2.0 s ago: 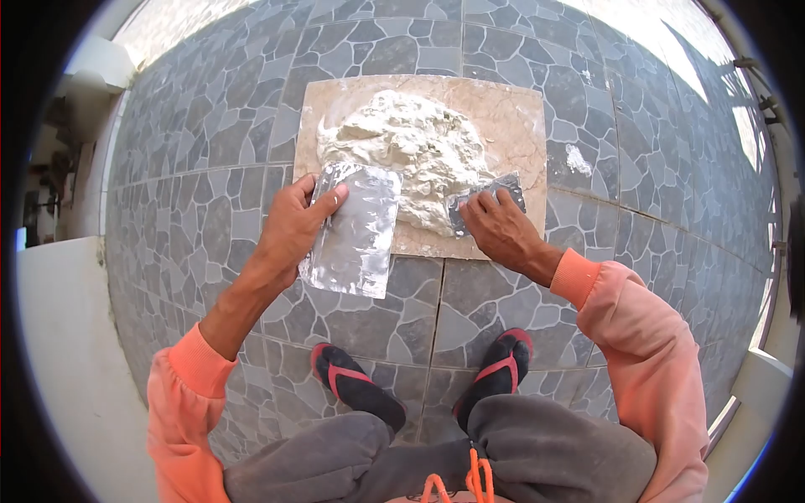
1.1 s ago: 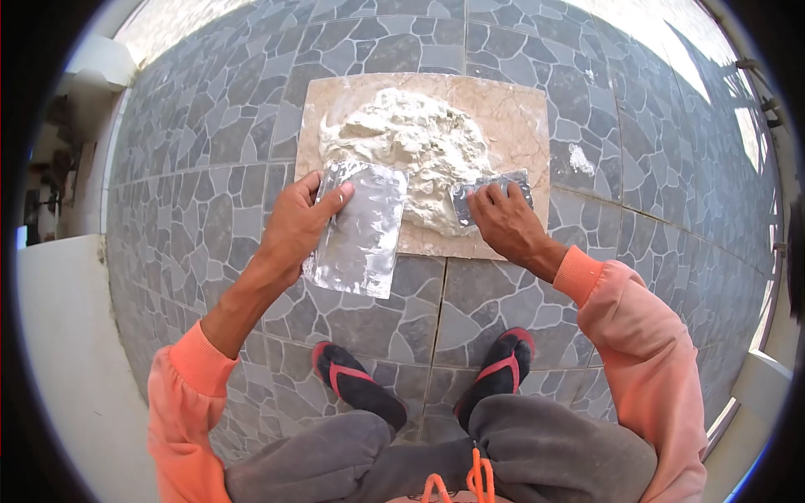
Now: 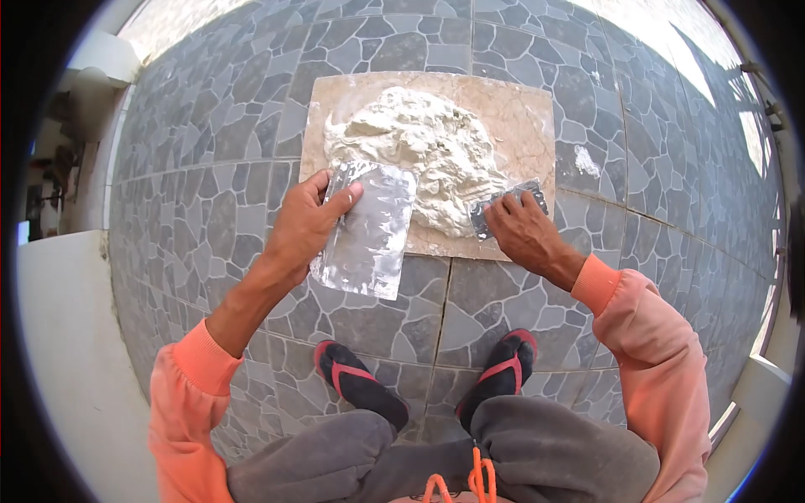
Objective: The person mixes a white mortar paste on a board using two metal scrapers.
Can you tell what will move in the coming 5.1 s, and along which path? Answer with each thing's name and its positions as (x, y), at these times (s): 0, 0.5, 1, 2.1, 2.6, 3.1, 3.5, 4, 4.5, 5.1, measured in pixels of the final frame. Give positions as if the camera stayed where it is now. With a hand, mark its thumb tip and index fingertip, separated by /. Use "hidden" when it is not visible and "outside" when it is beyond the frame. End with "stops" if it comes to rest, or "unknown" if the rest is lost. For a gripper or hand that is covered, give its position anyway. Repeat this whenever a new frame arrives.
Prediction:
dark metal scraper: (508, 207) (499, 199) (495, 203) (487, 192) (491, 194) (495, 195) (502, 196) (514, 187) (515, 172) (516, 171)
right hand: (500, 224)/(495, 210) (487, 218)/(482, 203) (484, 218)/(488, 213) (476, 210)/(481, 204) (482, 213)/(486, 209) (485, 211)/(489, 208) (493, 211)/(495, 207) (506, 201)/(506, 196) (509, 192)/(509, 187) (511, 189)/(512, 183)

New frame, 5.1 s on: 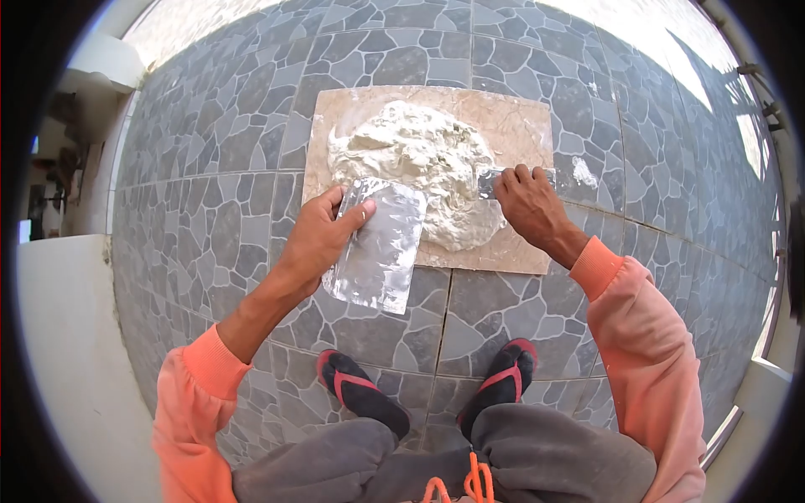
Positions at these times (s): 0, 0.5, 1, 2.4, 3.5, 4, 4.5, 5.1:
wide silver metal scraper: (376, 245) (378, 245) (379, 247) (318, 297) (356, 309) (362, 309) stops
dark metal scraper: (514, 184) (512, 193) (515, 195) (501, 161) (512, 173) (506, 173) (503, 175) (499, 174)
left hand: (374, 204)/(374, 199) (376, 206)/(376, 199) (377, 207)/(376, 203) (298, 266)/(304, 260) (335, 283)/(340, 277) (339, 281)/(346, 275) stops
right hand: (510, 201)/(510, 196) (508, 204)/(508, 198) (512, 202)/(510, 196) (501, 178)/(497, 169) (518, 189)/(509, 174) (514, 184)/(507, 172) (509, 179)/(501, 167) (506, 180)/(502, 171)

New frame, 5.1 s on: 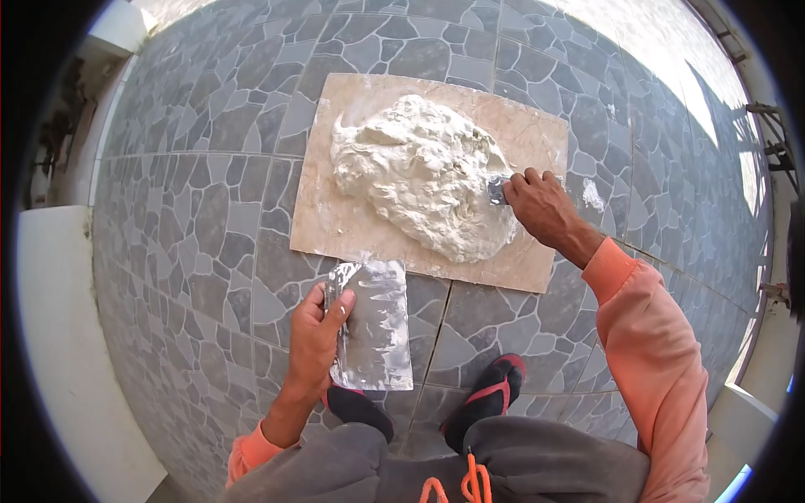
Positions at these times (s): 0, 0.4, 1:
dark metal scraper: (514, 190) (519, 173) (515, 176)

